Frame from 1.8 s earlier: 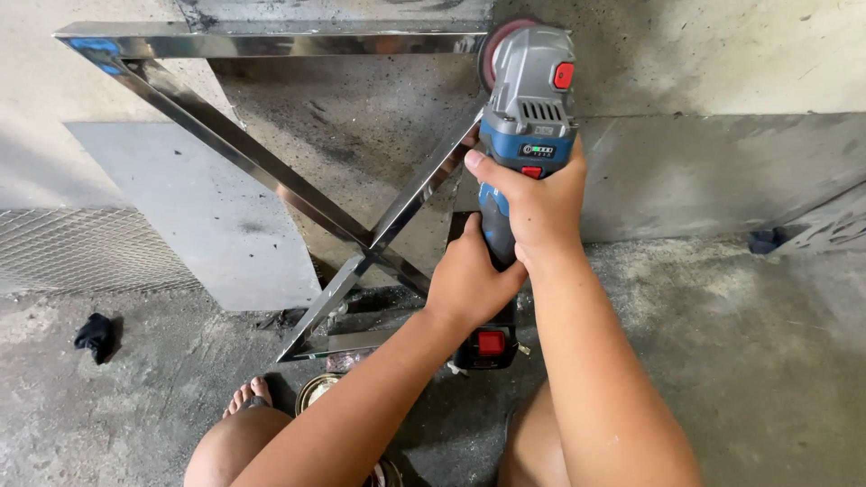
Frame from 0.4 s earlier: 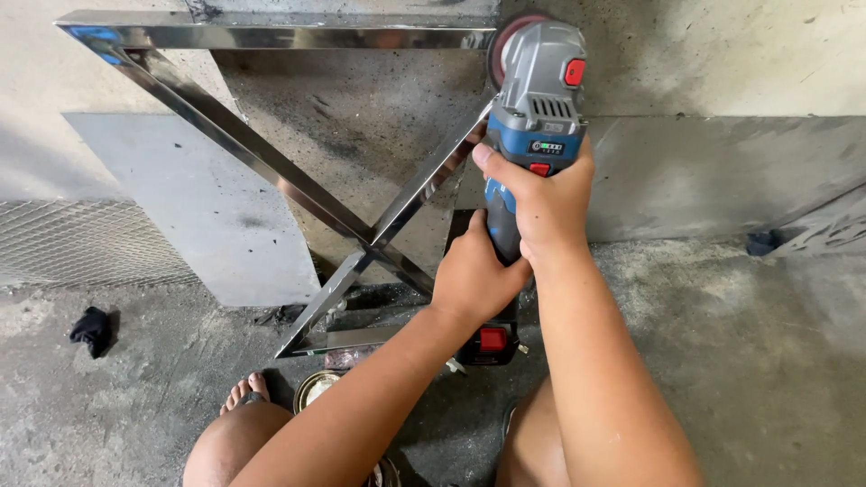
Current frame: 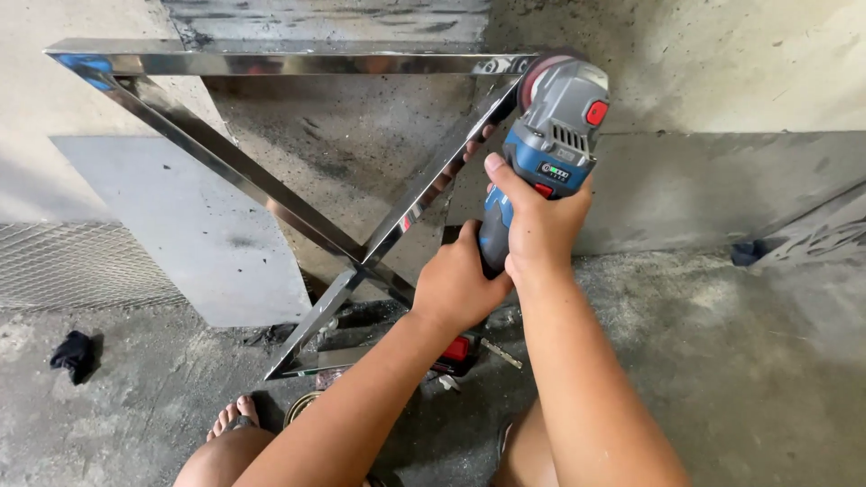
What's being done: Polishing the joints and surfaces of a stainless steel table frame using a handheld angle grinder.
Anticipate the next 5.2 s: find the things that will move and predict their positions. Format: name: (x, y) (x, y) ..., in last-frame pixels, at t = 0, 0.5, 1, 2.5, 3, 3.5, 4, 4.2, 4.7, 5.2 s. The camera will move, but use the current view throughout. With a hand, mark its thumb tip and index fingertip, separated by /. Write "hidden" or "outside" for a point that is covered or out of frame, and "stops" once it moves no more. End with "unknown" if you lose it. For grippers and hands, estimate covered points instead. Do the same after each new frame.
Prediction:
blue and gray cordless angle grinder: (545, 168) (521, 175) (501, 180) (486, 181) (461, 180) (469, 165) (458, 162) (443, 163) (440, 169) (436, 176)
left hand: (516, 265)/(479, 230) (515, 267)/(470, 233) (516, 267)/(473, 244) (514, 266)/(472, 249) (496, 263)/(452, 250) (496, 256)/(450, 240) (488, 252)/(456, 247) (485, 248)/(455, 247) (486, 254)/(451, 249) (485, 256)/(451, 249)
right hand: (486, 153)/(536, 153) (456, 168)/(519, 147) (440, 181)/(498, 146) (428, 189)/(486, 146) (406, 193)/(462, 145) (407, 179)/(463, 135) (397, 170)/(463, 119) (388, 175)/(454, 120) (387, 178)/(458, 122) (384, 187)/(456, 128)

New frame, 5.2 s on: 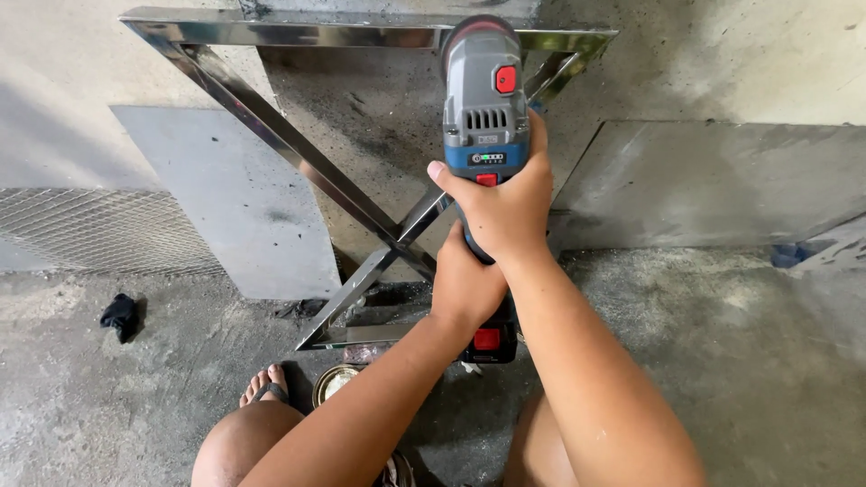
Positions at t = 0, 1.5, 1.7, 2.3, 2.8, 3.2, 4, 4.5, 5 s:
blue and gray cordless angle grinder: (486, 157) (501, 170) (500, 169) (509, 172) (576, 157) (554, 163) (583, 156) (566, 162) (570, 166)
left hand: (531, 239)/(493, 232) (536, 250)/(498, 242) (536, 251)/(500, 242) (536, 250)/(489, 236) (545, 255)/(501, 216) (552, 257)/(503, 226) (541, 254)/(505, 217) (548, 256)/(509, 221) (551, 260)/(512, 224)
right hand: (436, 165)/(509, 109) (451, 174)/(516, 122) (450, 175)/(516, 122) (455, 176)/(521, 126) (516, 143)/(570, 133) (496, 157)/(557, 134) (525, 140)/(572, 137) (504, 149)/(570, 132) (512, 157)/(564, 144)

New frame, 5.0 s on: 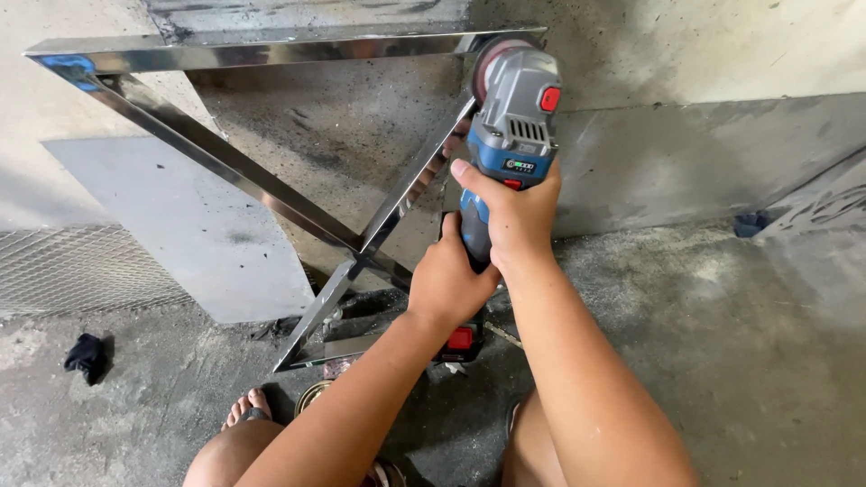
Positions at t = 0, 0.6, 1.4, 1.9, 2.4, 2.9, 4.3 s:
blue and gray cordless angle grinder: (511, 162) (511, 172) (498, 170) (475, 174) (516, 161) (521, 159) (532, 155)
left hand: (504, 257)/(466, 224) (505, 264)/(466, 235) (503, 258)/(458, 231) (491, 253)/(445, 231) (504, 255)/(460, 221) stops
right hand: (451, 159)/(503, 140) (448, 170)/(503, 147) (439, 171)/(497, 141) (417, 180)/(470, 145) (453, 155)/(505, 143) (467, 149)/(514, 142) (471, 141)/(518, 137)

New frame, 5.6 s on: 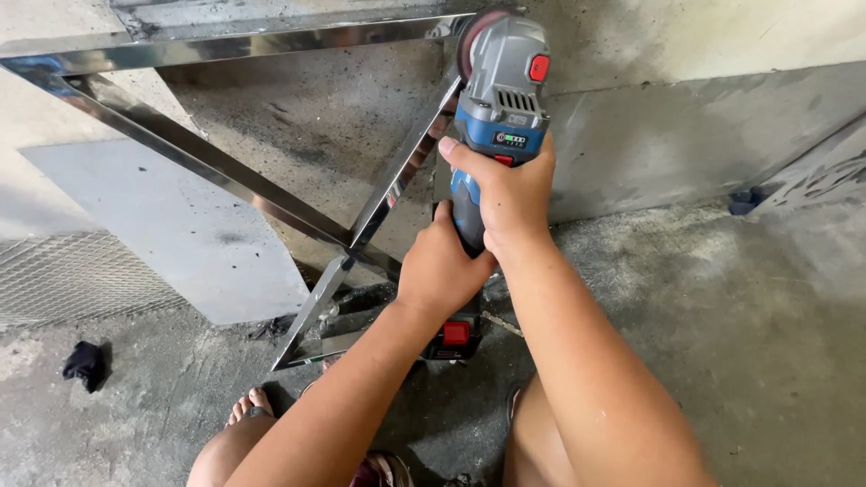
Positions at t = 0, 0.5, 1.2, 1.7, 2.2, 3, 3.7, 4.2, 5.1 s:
blue and gray cordless angle grinder: (502, 137) (499, 144) (502, 152) (531, 149) (524, 132) (518, 134) (519, 134) (516, 139) (501, 153)
right hand: (443, 135)/(489, 122) (439, 143)/(488, 128) (442, 149)/(493, 134) (474, 132)/(520, 134) (466, 117)/(516, 114) (455, 125)/(504, 115) (456, 129)/(506, 118) (455, 135)/(500, 124) (442, 152)/(495, 133)

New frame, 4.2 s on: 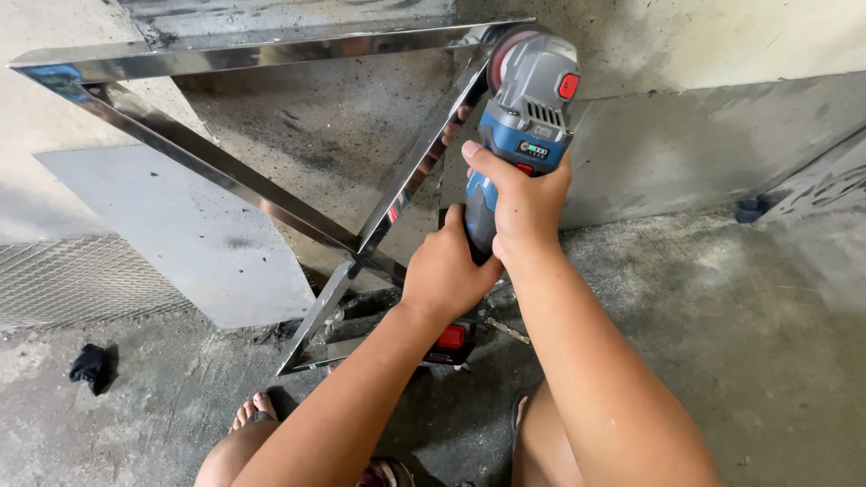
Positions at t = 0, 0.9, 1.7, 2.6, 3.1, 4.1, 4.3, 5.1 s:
blue and gray cordless angle grinder: (525, 146) (509, 160) (519, 167) (503, 176) (504, 180) (498, 191) (491, 192) (501, 194)
left hand: (501, 247)/(462, 212) (506, 258)/(463, 223) (504, 260)/(466, 228) (503, 266)/(463, 237) (503, 270)/(461, 240) (506, 277)/(463, 250) (501, 276)/(456, 250) (499, 283)/(457, 253)
right hand: (464, 142)/(509, 132) (451, 159)/(504, 140) (461, 164)/(510, 148) (440, 178)/(494, 156) (445, 181)/(498, 156) (442, 192)/(493, 166) (432, 198)/(485, 167) (440, 195)/(490, 175)

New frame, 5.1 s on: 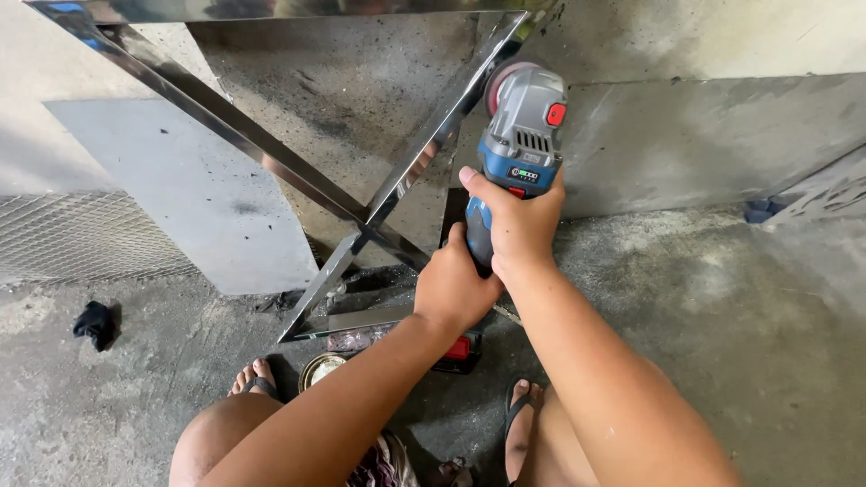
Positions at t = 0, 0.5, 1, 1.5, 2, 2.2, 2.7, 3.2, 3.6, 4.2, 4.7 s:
blue and gray cordless angle grinder: (517, 172) (548, 150) (579, 107) (540, 92) (543, 96) (541, 97) (545, 95) (562, 90) (511, 89) (495, 100) (484, 112)
left hand: (509, 263)/(468, 231) (512, 250)/(479, 211) (539, 211)/(502, 175) (544, 196)/(498, 174) (538, 199)/(494, 178) (538, 199)/(493, 177) (534, 199)/(493, 177) (541, 199)/(497, 169) (539, 189)/(490, 176) (525, 194)/(477, 182) (512, 204)/(466, 193)
right hand: (456, 169)/(508, 151) (490, 134)/(536, 135) (515, 90)/(566, 86) (476, 86)/(547, 52) (475, 88)/(545, 62) (473, 93)/(537, 61) (478, 89)/(546, 65) (498, 80)/(559, 64) (441, 101)/(504, 56) (430, 112)/(491, 63) (422, 117)/(481, 73)

